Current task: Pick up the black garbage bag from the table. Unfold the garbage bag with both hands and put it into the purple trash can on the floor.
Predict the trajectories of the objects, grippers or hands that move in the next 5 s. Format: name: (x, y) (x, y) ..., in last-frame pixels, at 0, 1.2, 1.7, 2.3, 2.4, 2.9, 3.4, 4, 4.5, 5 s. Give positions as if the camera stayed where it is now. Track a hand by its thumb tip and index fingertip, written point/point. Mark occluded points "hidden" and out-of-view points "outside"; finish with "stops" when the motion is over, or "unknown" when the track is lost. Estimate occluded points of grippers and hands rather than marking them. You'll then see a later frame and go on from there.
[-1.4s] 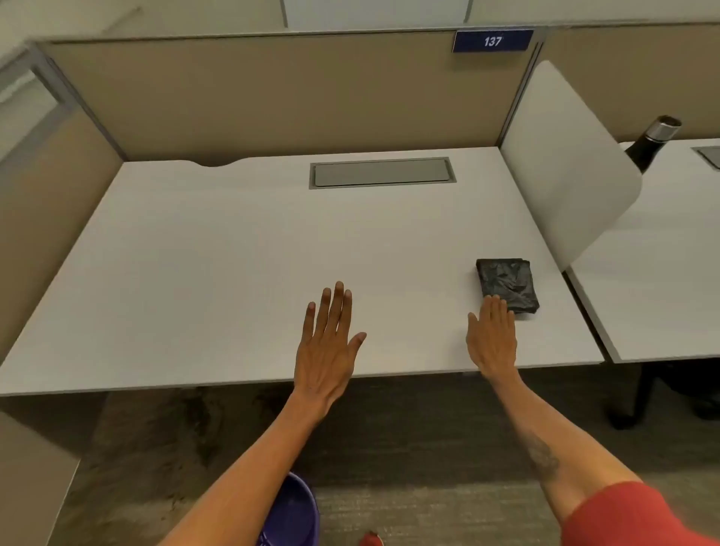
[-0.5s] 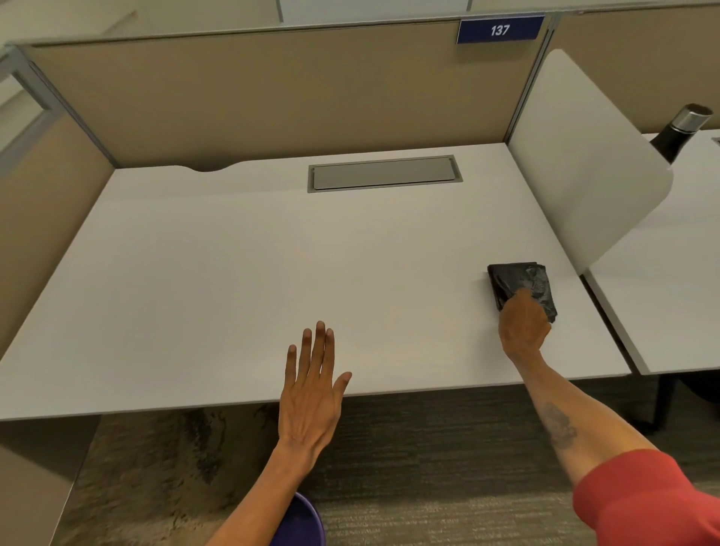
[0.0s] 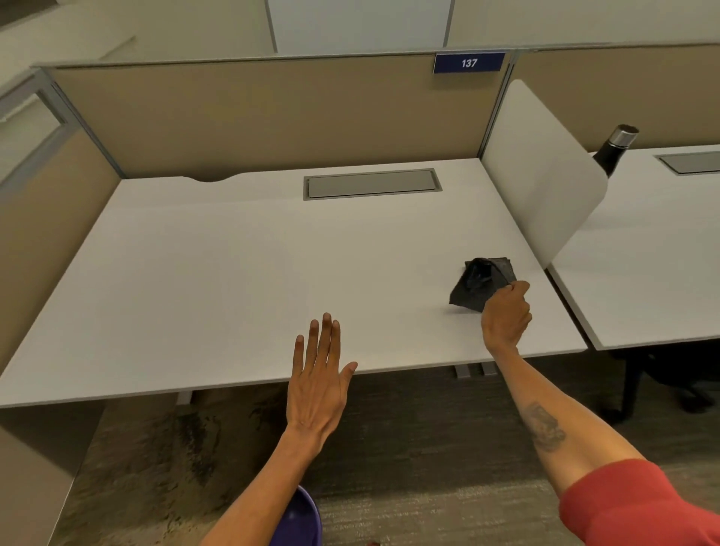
black garbage bag: (481, 284) outside outside outside outside outside outside outside outside outside
left hand: (351, 361)/(329, 324) outside outside outside outside outside outside/(30, 530) outside outside outside
right hand: (511, 291)/(511, 292) outside outside outside outside outside outside outside outside outside

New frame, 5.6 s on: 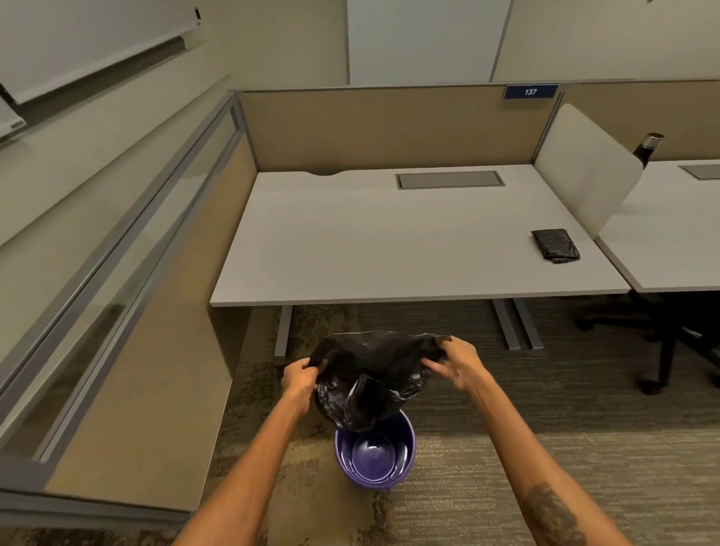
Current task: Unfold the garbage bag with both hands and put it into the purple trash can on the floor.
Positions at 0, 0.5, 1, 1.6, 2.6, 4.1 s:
black garbage bag: (374, 377) (371, 372) (373, 376) (384, 416) (377, 426) (374, 445)
left hand: (324, 368)/(324, 368) (305, 362)/(318, 358) (299, 376)/(310, 349) (310, 407)/(319, 369) (340, 437)/(340, 417) (341, 468)/(332, 454)
right hand: (435, 346)/(430, 342) (429, 364)/(419, 361) (436, 382)/(430, 355) (449, 417)/(446, 405) (417, 428)/(412, 407) (409, 453)/(417, 440)

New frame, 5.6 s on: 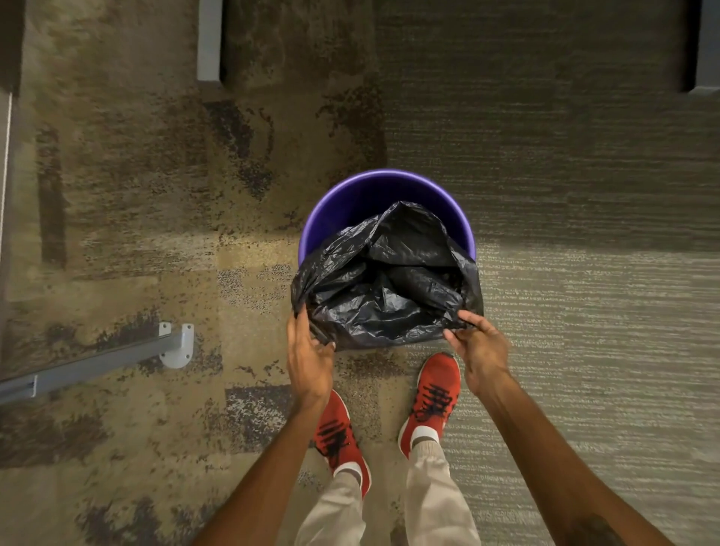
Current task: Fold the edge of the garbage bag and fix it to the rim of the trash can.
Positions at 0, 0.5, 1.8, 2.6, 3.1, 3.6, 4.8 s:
black garbage bag: (387, 280) (383, 277) (398, 268) (396, 262) (394, 269) (386, 273) (382, 266)
left hand: (328, 343)/(300, 299) (302, 309)/(289, 267) (339, 219)/(335, 191) (346, 212)/(356, 187) (328, 206)/(337, 176) (297, 248)/(293, 214) (301, 209)/(302, 194)
right hand: (457, 338)/(456, 317) (472, 299)/(476, 276) (482, 229)/(479, 217) (453, 205)/(452, 194) (438, 209)/(439, 201) (444, 206)/(444, 204) (446, 203)/(446, 200)

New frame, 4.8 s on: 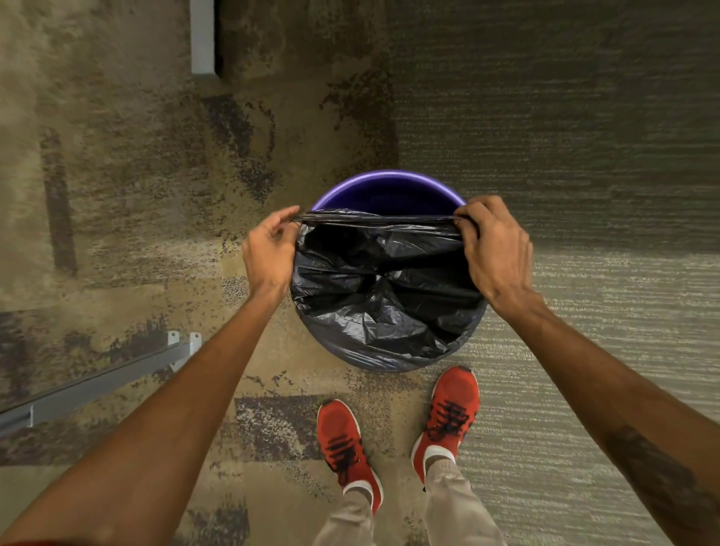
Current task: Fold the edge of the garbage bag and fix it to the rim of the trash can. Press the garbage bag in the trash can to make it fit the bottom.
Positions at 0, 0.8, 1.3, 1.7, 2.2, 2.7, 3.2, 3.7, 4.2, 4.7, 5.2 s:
left hand: (294, 227)/(295, 209) (324, 197)/(321, 187) (326, 188)/(327, 186) (331, 184)/(333, 191) (335, 196)/(335, 208) (314, 200)/(321, 203) (368, 270)/(370, 253) (360, 325)/(349, 290) (397, 321)/(378, 304) (401, 330)/(381, 324) (388, 254)/(376, 236)
right hand: (461, 218)/(461, 213) (447, 204)/(445, 194) (452, 184)/(445, 185) (441, 187)/(437, 190) (428, 199)/(423, 200) (434, 207)/(428, 202) (435, 237)/(418, 230) (398, 289)/(416, 271) (387, 289)/(375, 277) (383, 275)/(393, 268) (386, 292)/(381, 274)

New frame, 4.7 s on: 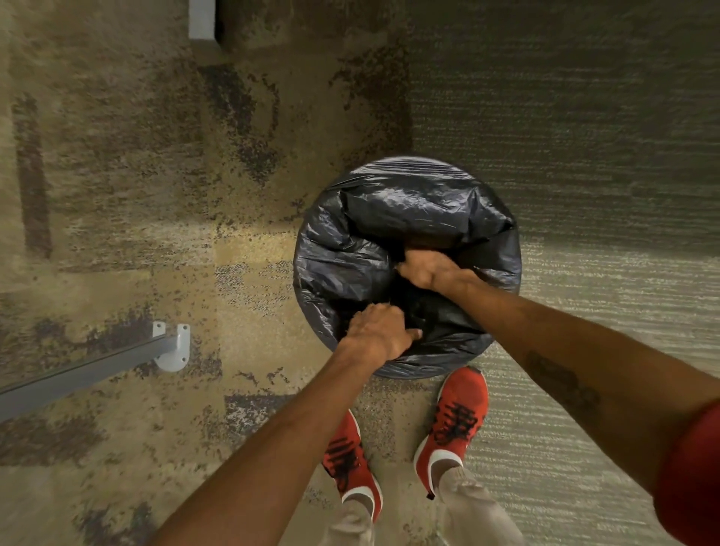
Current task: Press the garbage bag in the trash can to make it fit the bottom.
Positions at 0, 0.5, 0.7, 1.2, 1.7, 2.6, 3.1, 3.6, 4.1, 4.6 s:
black garbage bag: (406, 268) (403, 269) (404, 269) (404, 268) (405, 267) (404, 265) (409, 270) (403, 268) (245, 226) (218, 223)
purple trash can: (406, 268) (406, 268) (406, 268) (406, 268) (406, 268) (406, 268) (406, 268) (404, 266) (252, 224) (226, 221)
left hand: (418, 326)/(394, 319) (407, 241)/(393, 222) (394, 249)/(388, 243) (420, 309)/(394, 306) (408, 312)/(393, 294) (399, 299)/(385, 269) (321, 283)/(298, 248) (318, 322)/(314, 301) (181, 298)/(182, 281) (158, 286)/(162, 272)
right hand: (397, 266)/(407, 260) (398, 284)/(392, 266) (395, 286)/(387, 267) (378, 244)/(389, 216) (409, 261)/(402, 240) (406, 279)/(416, 237) (505, 300)/(536, 268) (471, 327)/(480, 295) (327, 270)/(335, 234) (293, 262)/(315, 229)

